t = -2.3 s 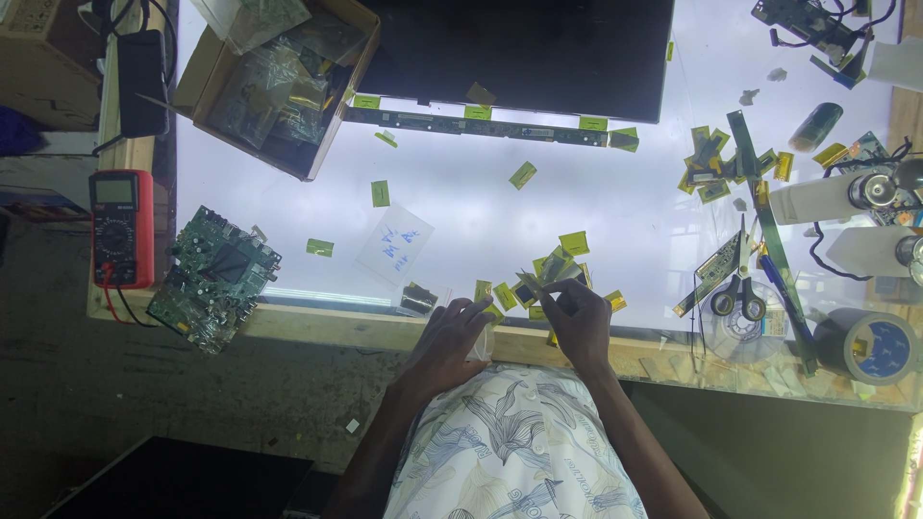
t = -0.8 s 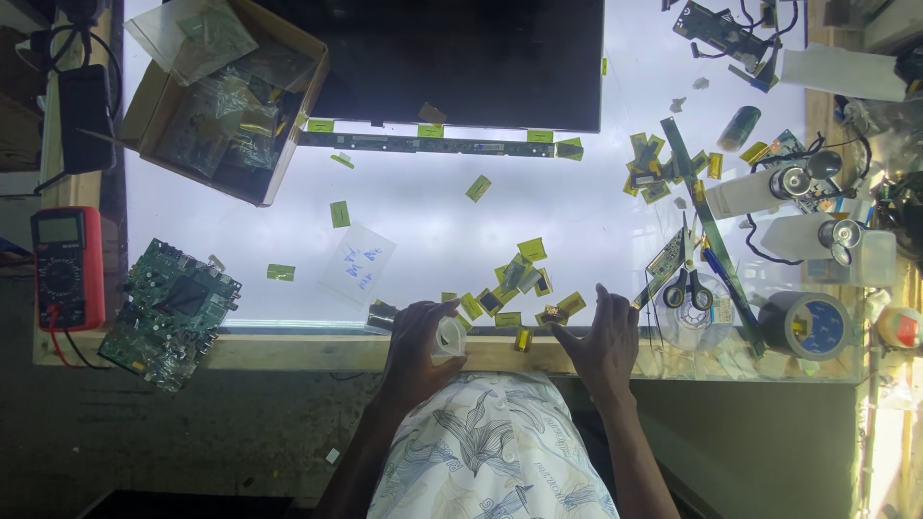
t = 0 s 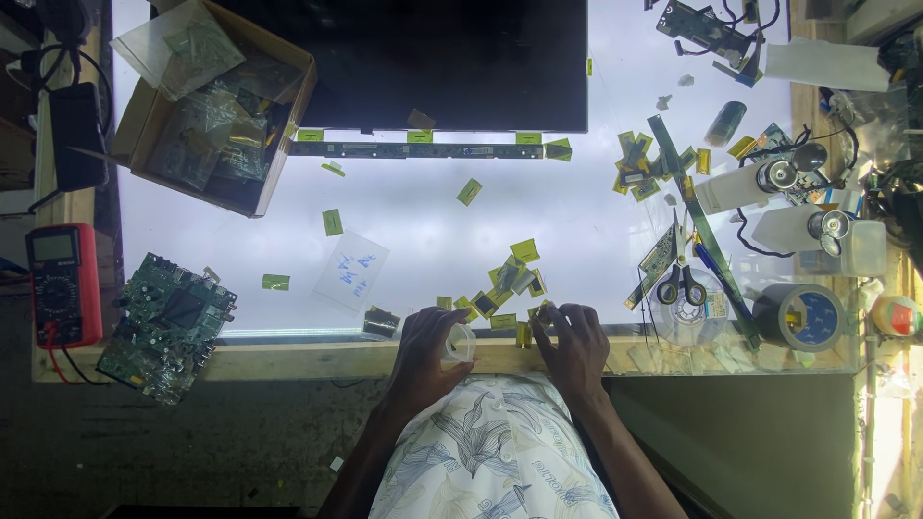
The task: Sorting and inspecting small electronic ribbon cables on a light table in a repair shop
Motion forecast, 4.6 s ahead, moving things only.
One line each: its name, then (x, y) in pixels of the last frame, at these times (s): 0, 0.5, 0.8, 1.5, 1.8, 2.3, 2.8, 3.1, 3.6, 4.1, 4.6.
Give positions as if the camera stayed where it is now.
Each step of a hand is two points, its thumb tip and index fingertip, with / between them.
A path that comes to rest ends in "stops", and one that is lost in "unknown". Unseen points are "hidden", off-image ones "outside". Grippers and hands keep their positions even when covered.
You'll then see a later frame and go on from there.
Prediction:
small clear plastic bag: (459, 345) (457, 345) (475, 338) (463, 332) (469, 335) (467, 335) (469, 335) (469, 336) (470, 335) (476, 334) (461, 328)
brownish yellow ribbon cable: (545, 311) (565, 304) (503, 334) hidden hidden hidden hidden hidden hidden hidden hidden
yellow ribbon cable with dark chip: (539, 315) (539, 315) (539, 315) (539, 315) (536, 313) (525, 324) (523, 321) (522, 320) (532, 308) (479, 337) hidden
left hand: (472, 360)/(470, 311) (472, 360)/(471, 313) (483, 354)/(488, 306) (478, 350)/(474, 298) (482, 352)/(482, 302) (481, 351)/(480, 305) (482, 353)/(481, 306) (481, 352)/(481, 303) (481, 351)/(482, 303) (482, 347)/(483, 302) (479, 347)/(468, 294)
right hand: (534, 324)/(545, 310) (567, 310)/(564, 304) (508, 330)/(506, 326) (540, 327)/(553, 304) (538, 327)/(548, 309) (539, 324)/(543, 315) (534, 318)/(536, 315) (529, 316)/(531, 313) (548, 315)/(552, 318) (487, 337)/(492, 334) (524, 338)/(530, 319)

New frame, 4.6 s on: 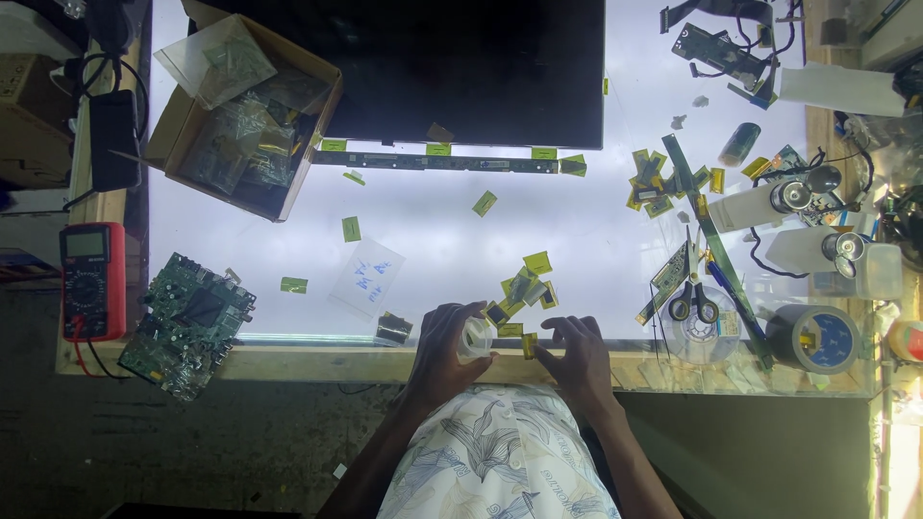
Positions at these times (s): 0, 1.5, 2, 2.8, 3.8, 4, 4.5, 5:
small clear plastic bag: (476, 337) (485, 343) (503, 342) (503, 341) (505, 317) (497, 317) (479, 306) (487, 313)
bunch of yellow ribbon cables: (524, 288) (524, 288) (523, 288) (515, 291) (510, 306) (504, 310) hidden hidden
left hand: (493, 357)/(484, 304) (495, 363)/(495, 315) (507, 361)/(512, 314) (504, 364)/(511, 316) (522, 336)/(510, 286) (518, 324)/(506, 284) (508, 321)/(479, 281) (519, 333)/(491, 286)
right hand: (537, 350)/(543, 331) (549, 307)/(567, 285) (533, 303)/(540, 290) (510, 293)/(527, 275) (518, 296)/(527, 296) (504, 310)/(514, 311) (547, 311)/(542, 306) (537, 326)/(537, 316)

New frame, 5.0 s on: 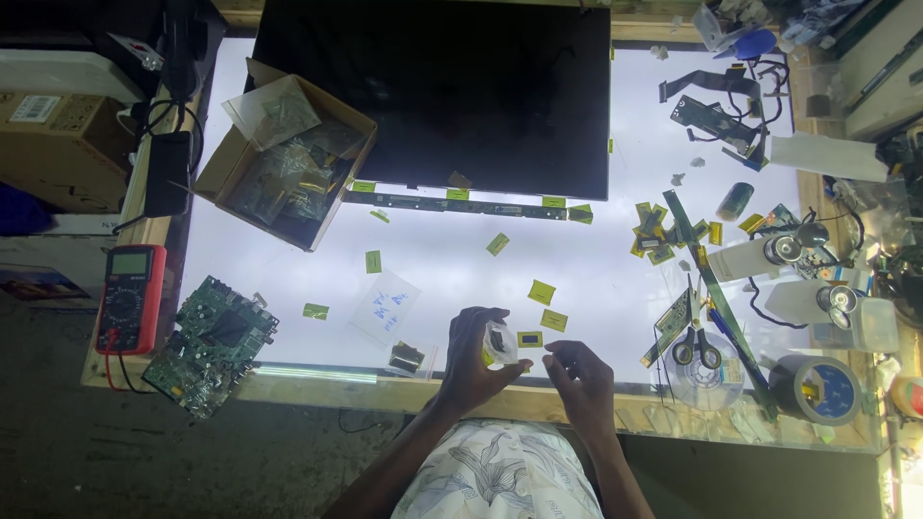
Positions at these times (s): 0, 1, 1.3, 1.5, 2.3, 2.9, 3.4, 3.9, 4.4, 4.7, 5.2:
small clear plastic bag: (499, 343) (624, 334) (619, 328) (548, 345) (460, 361) (465, 363) (466, 363) (465, 363) (465, 363) (478, 363) (490, 365)
wide yellow ribbon cable: (542, 291) (542, 291) (542, 291) (542, 291) (542, 298) (556, 321) (558, 322) (570, 320) (561, 331) (531, 344) (500, 361)
yellow ribbon cable: (554, 320) (554, 320) (554, 320) (554, 320) (554, 320) (554, 320) (554, 320) (554, 320) (549, 331) (526, 347) (497, 364)
left hand: (529, 363)/(504, 318) (522, 364)/(508, 317) (531, 372)/(520, 323) (552, 389)/(527, 316) (480, 369)/(462, 334) (482, 371)/(467, 336) (483, 371)/(469, 337) (482, 371)/(469, 336) (484, 372)/(469, 336) (492, 373)/(480, 335) (498, 371)/(494, 339)
right hand: (546, 358)/(546, 350) (643, 351)/(636, 357) (626, 351)/(617, 356) (567, 371)/(562, 374) (542, 303)/(548, 295) (555, 327)/(563, 317) (560, 335)/(566, 319) (560, 334)/(580, 317) (554, 336)/(561, 329) (531, 348)/(542, 335) (501, 374)/(501, 353)

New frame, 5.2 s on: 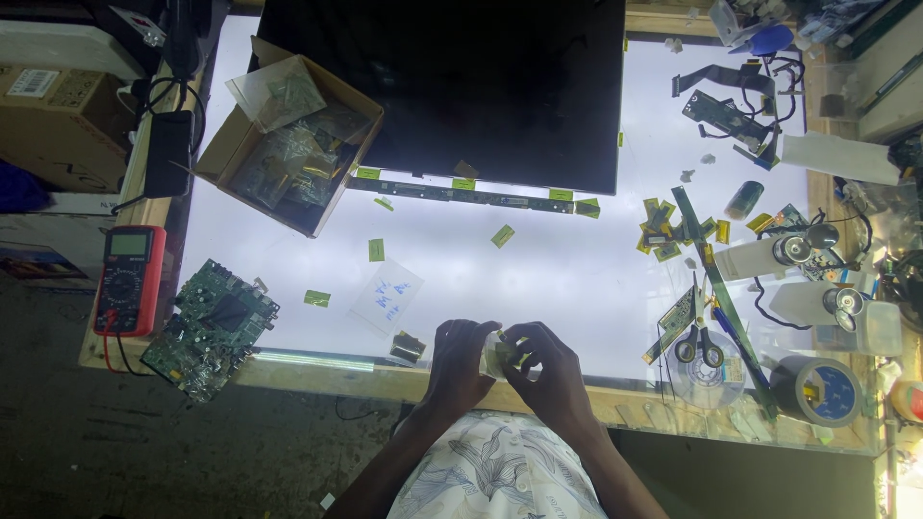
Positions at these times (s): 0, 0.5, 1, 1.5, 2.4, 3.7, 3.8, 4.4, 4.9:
small clear plastic bag: (492, 355) (471, 347) (461, 347) (464, 348) (490, 356) (455, 345) (455, 347) (437, 344) (478, 357)
yellow ribbon cable with black center: (531, 332) (531, 332) (531, 332) (530, 335) (500, 350) hidden hidden hidden hidden
dark ribbon cable with yellow edges: (504, 342) (504, 342) (504, 342) (504, 342) hidden (505, 341) (501, 340) (517, 345) (486, 352)
left hand: (500, 362)/(497, 329) (503, 362)/(483, 322) (490, 360)/(470, 323) (490, 362)/(471, 324) (494, 365)/(496, 325) (485, 356)/(463, 325) (482, 356)/(461, 325) (465, 353)/(444, 323) (485, 362)/(480, 328)
right hand: (504, 365)/(505, 343) (530, 348)/(535, 329) (526, 363)/(528, 358) (534, 337)/(541, 328) (505, 360)/(502, 343) (504, 352)/(516, 339) (499, 351)/(512, 340) (515, 351)/(525, 343) (490, 361)/(490, 353)

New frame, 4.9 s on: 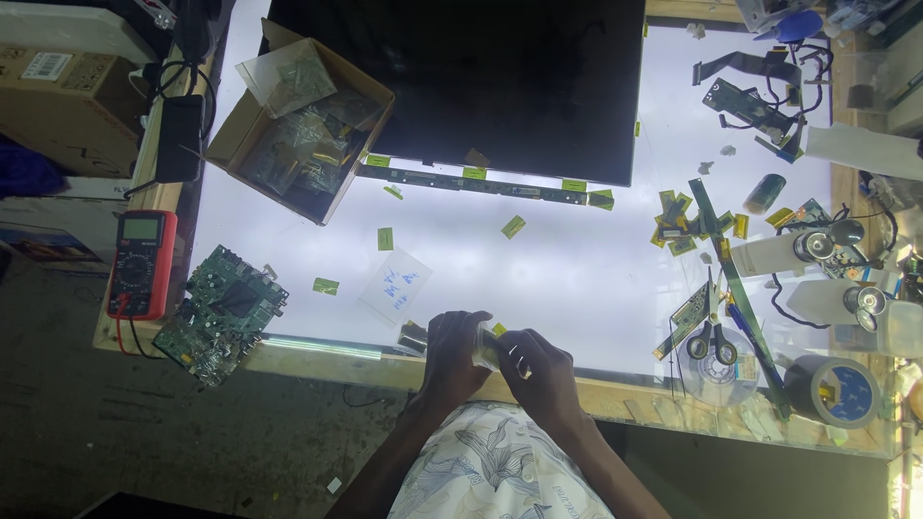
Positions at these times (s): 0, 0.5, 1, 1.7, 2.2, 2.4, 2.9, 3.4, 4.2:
small clear plastic bag: (486, 347) (487, 348) (465, 339) (462, 360) (460, 350) (450, 346) (482, 362) (480, 358) (432, 340)
yellow ribbon cable: (499, 330) (499, 330) (499, 330) (496, 357) (490, 358) (488, 357) (488, 356) hidden hidden
left hand: (494, 353)/(489, 319) (498, 350)/(492, 322) (481, 349)/(469, 315) (479, 377)/(472, 351) (475, 372)/(469, 346) (471, 366)/(464, 336) (485, 360)/(485, 330) (487, 357)/(483, 333) (455, 346)/(433, 318)
right hand: (498, 352)/(499, 344) (501, 354)/(500, 339) (516, 343)/(511, 332) (505, 355)/(505, 353) (492, 366)/(489, 352) (499, 362)/(500, 354) (493, 364)/(500, 355) (503, 373)/(482, 357) (498, 336)/(491, 325)

